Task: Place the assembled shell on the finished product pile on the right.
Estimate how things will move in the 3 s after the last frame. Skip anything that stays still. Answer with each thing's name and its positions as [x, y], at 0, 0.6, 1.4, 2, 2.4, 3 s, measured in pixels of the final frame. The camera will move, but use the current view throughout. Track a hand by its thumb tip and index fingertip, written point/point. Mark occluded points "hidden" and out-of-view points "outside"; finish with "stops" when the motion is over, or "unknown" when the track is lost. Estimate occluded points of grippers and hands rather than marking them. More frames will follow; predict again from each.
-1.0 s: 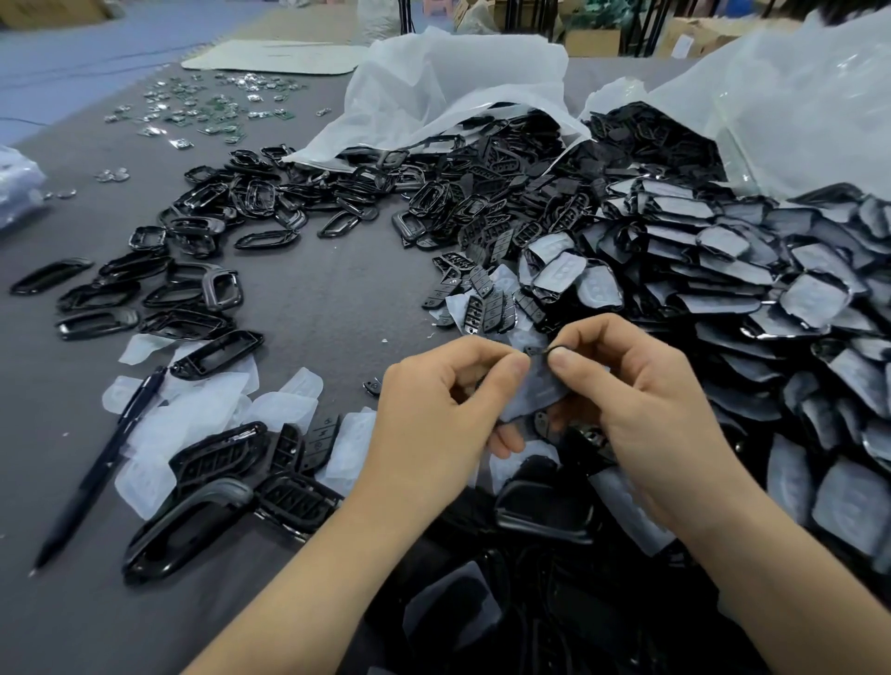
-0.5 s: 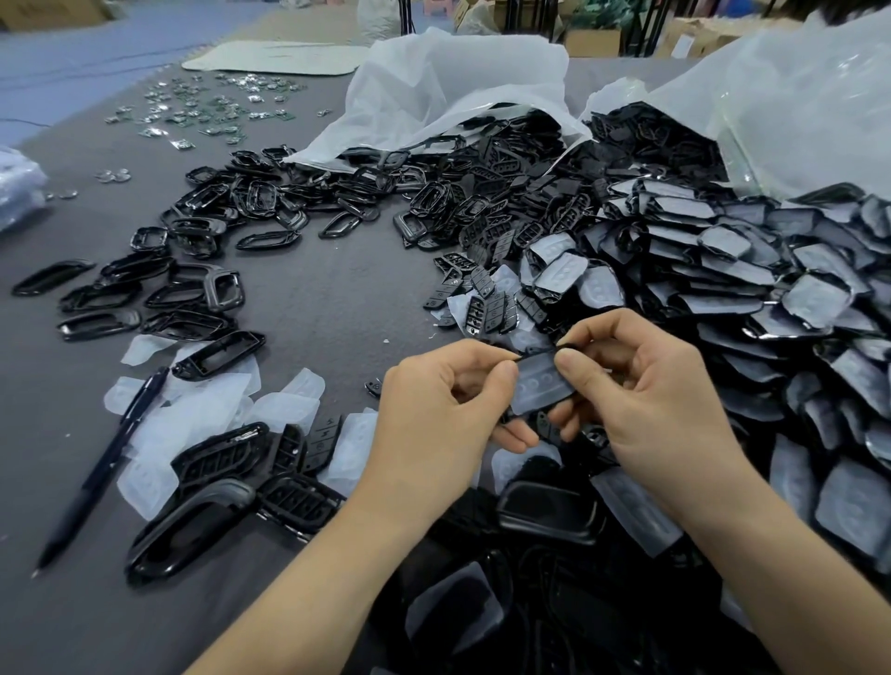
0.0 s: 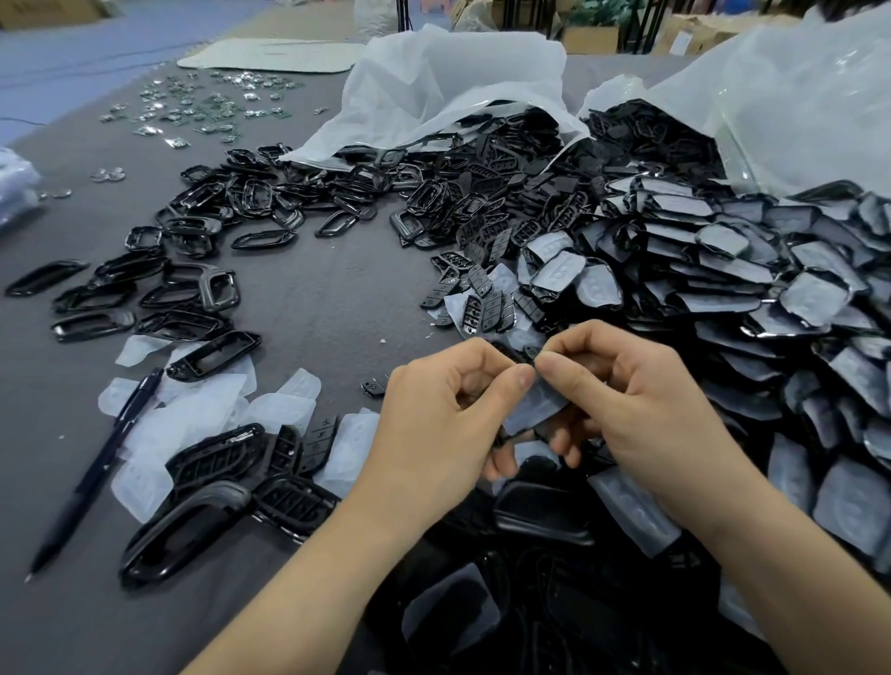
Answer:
black key fob shell with translucent rubber liner: [533, 399] [554, 362] [539, 357] [540, 347] [543, 342] [691, 394]
left hand: [526, 366]/[524, 395] [553, 379]/[572, 339] [517, 356]/[553, 350] [509, 357]/[523, 359] [554, 364]/[522, 349] [696, 465]/[710, 464]
right hand: [535, 360]/[539, 374] [584, 328]/[562, 353] [577, 340]/[560, 352] [595, 319]/[553, 335] [595, 323]/[560, 331] [686, 391]/[664, 366]

